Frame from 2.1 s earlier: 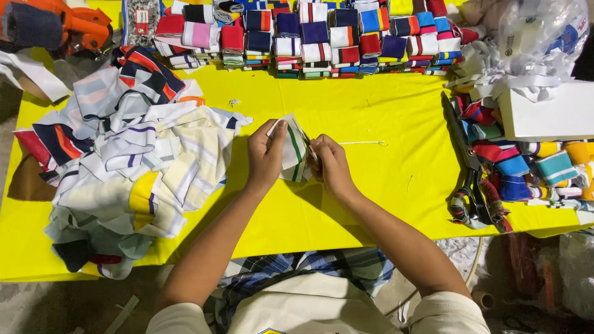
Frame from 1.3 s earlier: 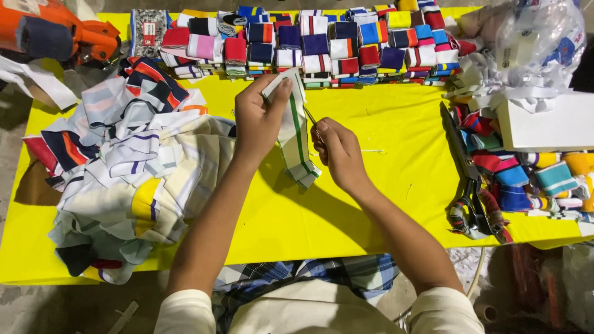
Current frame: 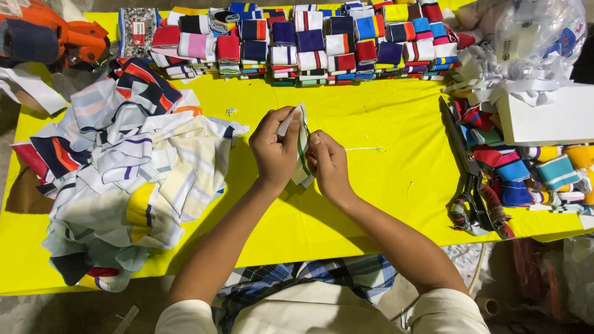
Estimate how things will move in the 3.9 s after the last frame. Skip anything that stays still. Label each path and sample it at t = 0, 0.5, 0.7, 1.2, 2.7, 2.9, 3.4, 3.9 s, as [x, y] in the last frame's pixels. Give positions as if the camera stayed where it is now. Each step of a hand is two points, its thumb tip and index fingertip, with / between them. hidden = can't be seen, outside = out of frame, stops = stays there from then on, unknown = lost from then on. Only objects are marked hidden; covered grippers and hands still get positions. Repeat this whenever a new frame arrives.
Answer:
small black thread snips: [309, 139] [311, 139] [312, 143] [315, 121] [310, 143] stops
left hand: [297, 114]/[299, 110] [300, 118]/[302, 114] [300, 119]/[302, 114] [275, 101]/[279, 101] [286, 107]/[290, 103] [287, 108]/[292, 105] [294, 112]/[297, 110] [295, 119]/[296, 114]
right hand: [316, 139]/[305, 153] [317, 137]/[307, 154] [317, 135]/[303, 145] [326, 126]/[307, 125] [314, 131]/[301, 146] [313, 130]/[300, 144] [314, 133]/[300, 144] [312, 136]/[300, 149]

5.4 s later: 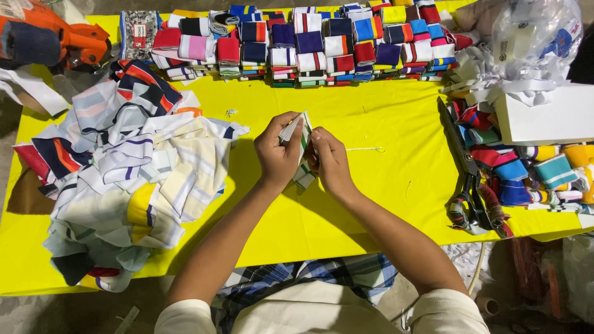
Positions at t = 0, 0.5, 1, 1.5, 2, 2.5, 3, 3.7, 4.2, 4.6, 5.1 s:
left hand: [299, 122]/[301, 117] [300, 122]/[302, 118] [303, 124]/[303, 119] [305, 125]/[306, 120] [306, 126]/[308, 120] [307, 126]/[309, 120] [311, 128]/[312, 124] [311, 128]/[310, 128] [311, 127]/[312, 130] [301, 123]/[308, 128] [306, 121]/[313, 120]

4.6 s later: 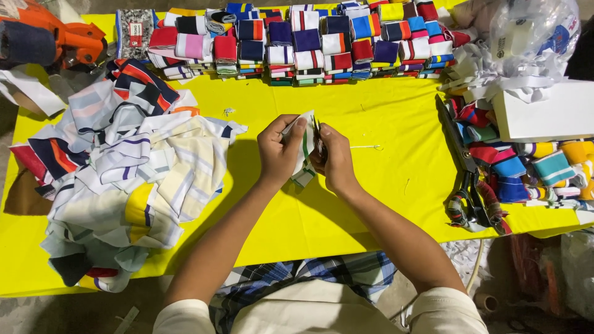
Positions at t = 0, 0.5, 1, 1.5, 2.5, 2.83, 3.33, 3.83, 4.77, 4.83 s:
white fabric strip with green stripes: [303, 158] [303, 160] [307, 160] [309, 158] [307, 157] [286, 148] [277, 147] stops
small black thread snips: [320, 144] [320, 144] [320, 144] [320, 144] [346, 114] [383, 96] [357, 103] [314, 147] [433, 85] [443, 80]
left hand: [300, 121]/[307, 126] [304, 119]/[312, 118] [308, 125]/[317, 119] [309, 127]/[316, 122] [312, 125]/[319, 130] [275, 104]/[282, 110] [259, 96]/[267, 100] [266, 101]/[273, 109] stops
right hand: [323, 130]/[312, 147] [322, 129]/[311, 146] [324, 128]/[312, 145] [323, 128]/[314, 146] [330, 115]/[325, 113] [369, 101]/[366, 99] [344, 104]/[339, 108] [313, 154]/[309, 147] unknown

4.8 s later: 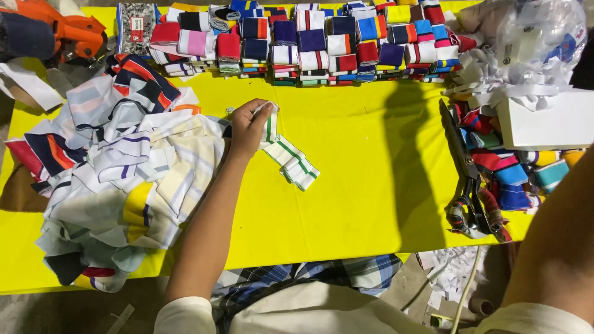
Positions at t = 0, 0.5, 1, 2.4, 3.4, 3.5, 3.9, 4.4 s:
white fabric strip with green stripes: [280, 151] [276, 152] [283, 154] [289, 153] [295, 166] [298, 173] [294, 177] [270, 148]
small black thread snips: [447, 86] [526, 48] [298, 133] [314, 119] [409, 117] stops
left hand: [271, 103]/[276, 111] [261, 102]/[269, 112] [277, 110]/[283, 116] [291, 119]/[297, 123] [303, 132]/[302, 137] [309, 148]/[300, 152] [305, 142]/[295, 146] [253, 105]/[256, 114]

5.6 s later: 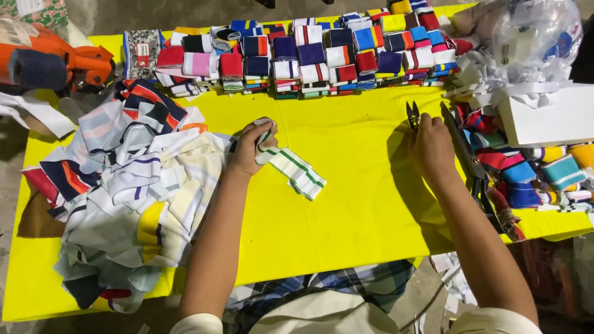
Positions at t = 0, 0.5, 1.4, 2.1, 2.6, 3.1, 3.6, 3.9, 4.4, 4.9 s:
white fabric strip with green stripes: [283, 162] [288, 163] [313, 181] [377, 123] [315, 154] [289, 153] [322, 159] [308, 163] [301, 209] [302, 206]
small black thread snips: [414, 119] [509, 120] [550, 112] stops
left hand: [268, 123]/[271, 129] [270, 123]/[274, 125] [318, 149]/[324, 116] [254, 171]/[251, 173] [242, 136]/[244, 140] [279, 139]/[255, 123] [306, 143]/[305, 118] [318, 166]/[316, 158] [283, 207]/[279, 181] [314, 137]/[311, 134]
right hand: [411, 129]/[421, 129] [497, 113]/[494, 104] [305, 154]/[299, 145] [529, 49]/[505, 82] [396, 145]/[389, 139] [316, 156]/[309, 139] [309, 125]/[303, 124] [373, 78]/[366, 75] [350, 127]/[337, 125] [322, 144]/[311, 117]

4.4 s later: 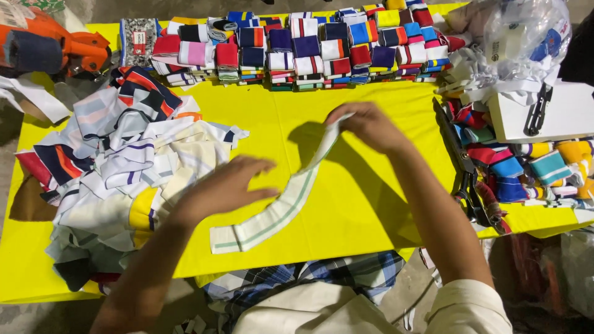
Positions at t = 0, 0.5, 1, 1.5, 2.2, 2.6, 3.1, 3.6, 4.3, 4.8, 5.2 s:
left hand: [275, 195]/[272, 171] [308, 130]/[306, 127] [301, 132]/[299, 128] [299, 127]/[299, 123] [304, 136]/[302, 120] [294, 123]/[300, 114] [300, 129]/[300, 124] [300, 127]/[298, 125] [302, 127]/[301, 132] [300, 126]/[300, 134] [298, 124]/[300, 131]
right hand: [343, 121]/[330, 118] [316, 138]/[306, 111] [306, 140]/[303, 137] [307, 130]/[303, 131] [319, 127]/[307, 124] [314, 127]/[307, 122] [309, 129]/[305, 120] [306, 136]/[304, 125] [312, 123]/[308, 134] stops

